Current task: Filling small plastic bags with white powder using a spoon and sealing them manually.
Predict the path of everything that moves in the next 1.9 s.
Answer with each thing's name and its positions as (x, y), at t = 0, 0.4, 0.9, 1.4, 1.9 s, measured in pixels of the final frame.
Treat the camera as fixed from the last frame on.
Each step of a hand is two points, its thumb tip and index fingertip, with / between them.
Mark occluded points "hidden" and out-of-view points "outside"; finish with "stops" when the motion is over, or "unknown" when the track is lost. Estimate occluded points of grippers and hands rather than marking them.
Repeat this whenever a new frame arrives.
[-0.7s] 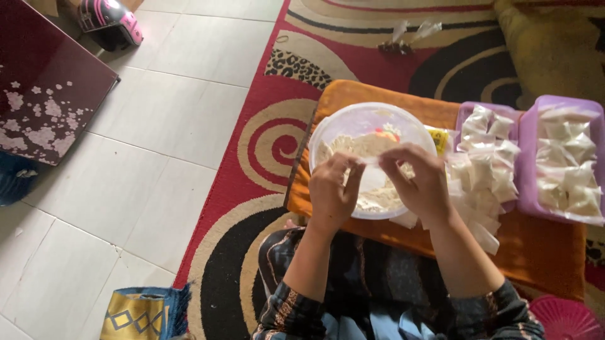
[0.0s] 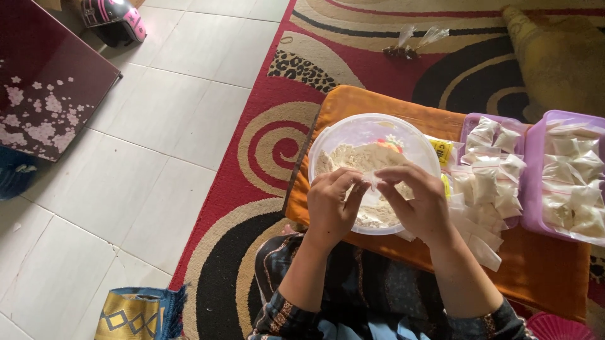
small clear zip bag: (372, 190) (371, 182) (372, 178) (384, 172) (379, 174)
left hand: (369, 180)/(367, 184) (365, 177)/(364, 184) (368, 179)/(364, 175) (355, 172)/(339, 150) (386, 186)/(377, 157)
right hand: (381, 182)/(373, 173) (379, 184)/(368, 181) (379, 182)/(383, 186) (404, 170)/(401, 180) (397, 179)/(385, 186)

